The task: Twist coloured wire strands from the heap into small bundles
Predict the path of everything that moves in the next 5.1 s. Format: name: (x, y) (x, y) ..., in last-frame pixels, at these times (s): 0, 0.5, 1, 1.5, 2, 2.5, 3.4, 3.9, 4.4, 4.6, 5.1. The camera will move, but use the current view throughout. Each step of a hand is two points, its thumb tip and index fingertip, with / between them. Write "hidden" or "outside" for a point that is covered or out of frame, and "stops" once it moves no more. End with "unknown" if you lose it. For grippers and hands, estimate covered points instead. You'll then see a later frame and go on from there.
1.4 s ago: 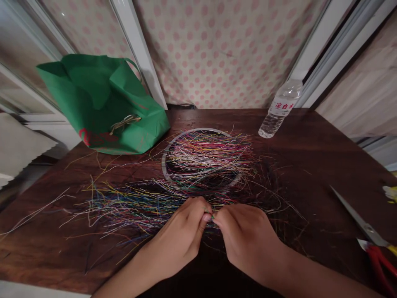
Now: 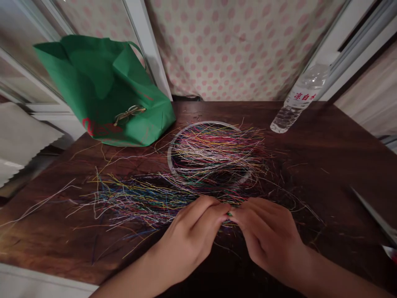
small wire bundle with green binding: (229, 214) (224, 217) (223, 215) (226, 209) (227, 215) (224, 220) (226, 216) (227, 217) (223, 217) (221, 212) (218, 230)
left hand: (219, 219)/(232, 211) (215, 225)/(224, 221) (223, 221)/(219, 232) (211, 211)/(220, 202) (218, 216)/(224, 214) (222, 223)/(222, 222) (221, 219)/(220, 210) (218, 218)/(228, 220) (224, 222)/(224, 223) (220, 217)/(218, 229) (221, 210)/(217, 238)
right hand: (240, 214)/(235, 229) (233, 219)/(227, 221) (237, 228)/(226, 223) (236, 215)/(230, 220) (237, 217)/(230, 225) (234, 223)/(226, 221) (235, 219)/(231, 231) (240, 231)/(229, 223) (236, 216)/(225, 219) (233, 219)/(226, 224) (227, 239)/(224, 235)

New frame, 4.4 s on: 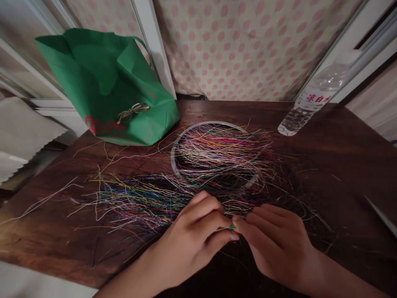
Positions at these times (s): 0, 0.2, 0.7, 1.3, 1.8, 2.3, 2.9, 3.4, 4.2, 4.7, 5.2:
small wire bundle with green binding: (232, 228) (230, 223) (227, 242) (235, 221) (231, 224) (229, 217) (234, 222) (238, 220) (234, 213) (227, 209) (219, 188)
left hand: (233, 233)/(233, 235) (230, 228)/(227, 241) (230, 220)/(226, 251) (224, 222)/(233, 219) (225, 229)/(229, 228) (229, 222)/(229, 220) (217, 213)/(229, 217) (225, 234)/(234, 221) (225, 215)/(229, 217) (204, 204)/(214, 206) (183, 182)/(191, 179)
right hand: (246, 228)/(234, 230) (244, 231)/(235, 235) (237, 254)/(233, 248) (246, 224)/(242, 235) (244, 233)/(231, 226) (239, 219)/(233, 226) (245, 226)/(235, 229) (244, 221)/(243, 235) (246, 216)/(237, 218) (264, 218)/(266, 241) (306, 196)/(299, 213)

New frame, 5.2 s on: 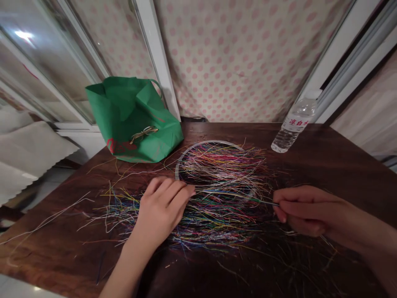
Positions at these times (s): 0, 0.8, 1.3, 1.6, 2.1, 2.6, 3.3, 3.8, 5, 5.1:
small wire bundle with green binding: (217, 197) (204, 212) (202, 197) (197, 194) (195, 196) (193, 193) (193, 196) (193, 195) (190, 207) (190, 208)
left hand: (188, 192)/(195, 189) (196, 191)/(203, 201) (219, 212)/(224, 225) (216, 208)/(220, 221) (223, 217)/(224, 233) (222, 219)/(223, 234) (227, 223)/(226, 242) (225, 222)/(220, 243) (225, 224)/(224, 245) (225, 225)/(222, 246)
right hand: (283, 201)/(283, 217) (228, 245)/(216, 252) (233, 226)/(229, 245) (231, 227)/(224, 251) (232, 246)/(225, 255) (231, 243)/(225, 250) (228, 252)/(226, 258) (231, 250)/(228, 244) (235, 235)/(233, 238) (235, 237)/(234, 242)

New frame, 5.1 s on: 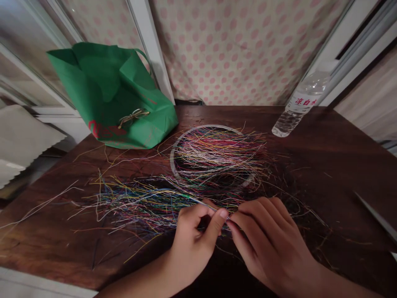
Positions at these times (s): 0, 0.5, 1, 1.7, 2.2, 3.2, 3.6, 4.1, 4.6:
small wire bundle with green binding: (185, 195) (192, 195) (215, 180) (208, 178) (213, 178) (212, 176) (212, 175) (204, 176) (185, 184)
left hand: (224, 212)/(221, 233) (226, 211)/(222, 231) (228, 208)/(225, 224) (228, 208)/(224, 226) (229, 208)/(225, 224) (227, 206)/(225, 221) (225, 204)/(227, 215) (223, 203)/(224, 213) (222, 219)/(230, 224)
right hand: (234, 224)/(233, 229) (235, 220)/(236, 235) (227, 218)/(233, 235) (227, 224)/(228, 242) (235, 223)/(237, 249) (234, 248)/(237, 248) (231, 248)/(229, 245) (240, 238)/(231, 244) (235, 231)/(231, 245)

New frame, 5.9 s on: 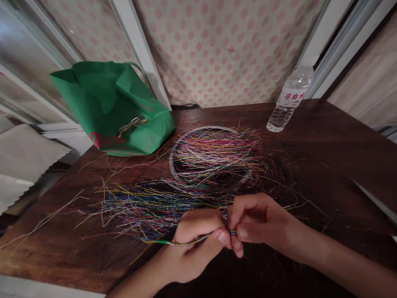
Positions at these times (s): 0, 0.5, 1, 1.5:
small wire bundle with green binding: (164, 242) (165, 245) (168, 243) (169, 232)
left hand: (229, 233)/(238, 262) (230, 232)/(244, 258) (235, 234)/(238, 262) (230, 222)/(230, 255)
right hand: (237, 237)/(236, 235) (236, 235)/(235, 234) (238, 237)/(237, 236) (227, 222)/(233, 232)

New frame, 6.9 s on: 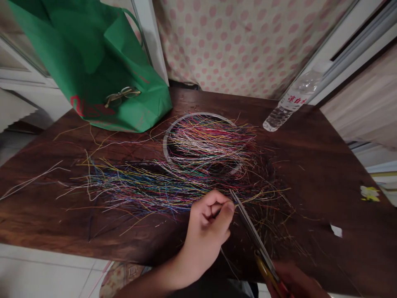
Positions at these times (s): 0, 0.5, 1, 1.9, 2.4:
small wire bundle with green binding: (220, 244) (225, 245) (230, 246) (238, 258) hidden
scissors with red and yellow handles: hidden hidden (337, 222) (349, 220) (349, 220)
left hand: (236, 202)/(228, 217) (237, 199)/(229, 210) (227, 193)/(225, 205) (182, 176)/(184, 184) (184, 152)/(184, 163)

